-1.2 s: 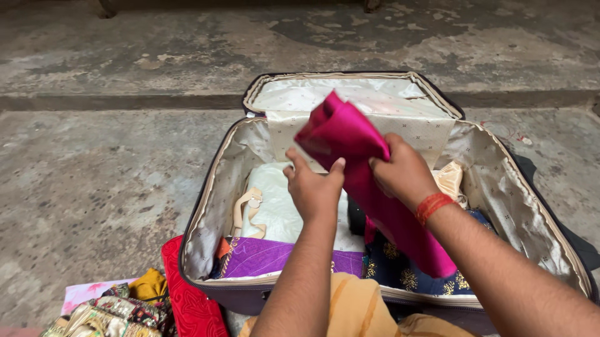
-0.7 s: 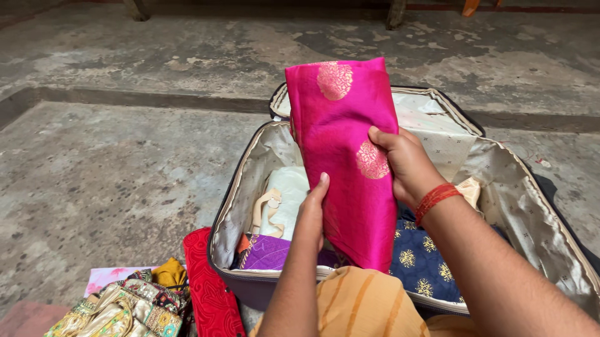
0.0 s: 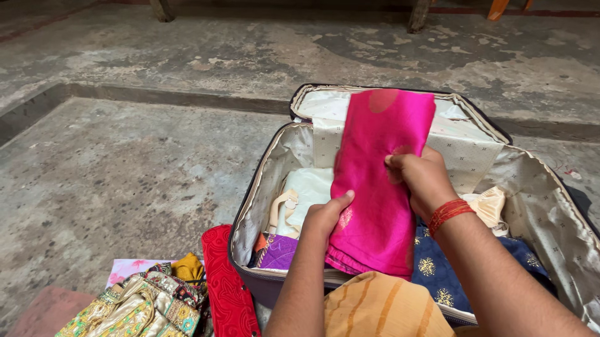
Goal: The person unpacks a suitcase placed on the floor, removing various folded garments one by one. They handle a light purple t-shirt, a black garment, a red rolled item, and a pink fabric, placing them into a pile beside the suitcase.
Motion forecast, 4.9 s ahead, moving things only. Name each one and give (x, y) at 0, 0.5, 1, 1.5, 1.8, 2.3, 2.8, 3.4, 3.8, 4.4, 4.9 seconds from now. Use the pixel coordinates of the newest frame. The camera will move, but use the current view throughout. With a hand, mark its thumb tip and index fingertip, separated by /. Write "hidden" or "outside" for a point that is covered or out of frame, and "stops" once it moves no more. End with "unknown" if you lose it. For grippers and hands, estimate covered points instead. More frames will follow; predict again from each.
pink silk garment with gold motifs: (377, 180) (356, 168) (375, 171) (345, 182) (344, 179) (330, 201) (353, 211) (346, 207) (367, 199) (416, 192) (423, 166)
left hand: (350, 192)/(347, 209) (340, 179)/(342, 191) (391, 186)/(357, 163) (335, 176)/(332, 161) (312, 162)/(325, 146) (279, 159)/(284, 158) (331, 173)/(323, 178) (324, 164)/(338, 176) (358, 156)/(367, 164) (347, 162)/(349, 166) (332, 177)/(317, 177)
right hand: (391, 158)/(391, 155) (374, 149)/(371, 146) (387, 143)/(384, 141) (347, 147)/(331, 159) (356, 151)/(350, 159) (352, 162)/(343, 166) (341, 185)/(332, 177) (334, 183)/(332, 182) (365, 175)/(359, 174) (472, 167)/(461, 164) (486, 145)/(474, 130)

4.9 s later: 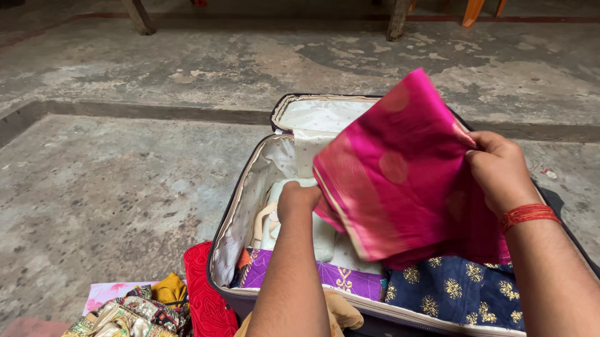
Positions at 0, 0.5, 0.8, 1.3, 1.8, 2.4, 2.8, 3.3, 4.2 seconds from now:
pink silk garment with gold motifs: (408, 178) (435, 222) (425, 220) (416, 208) (358, 213) (404, 192) (395, 191) (397, 185) (365, 228)
left hand: (316, 192)/(302, 192) (376, 237)/(353, 190) (395, 219)/(379, 184) (363, 185)/(361, 181) (352, 173)/(358, 178) (377, 245)/(360, 224) (322, 179)/(320, 182) (308, 160)/(311, 152) (372, 186)/(373, 180)
right hand: (468, 156)/(456, 141) (450, 156)/(439, 143) (451, 149)/(448, 139) (456, 145)/(453, 138) (359, 206)/(354, 197) (425, 152)/(420, 146) (455, 153)/(448, 144) (453, 169)/(448, 153) (374, 171)/(367, 187)

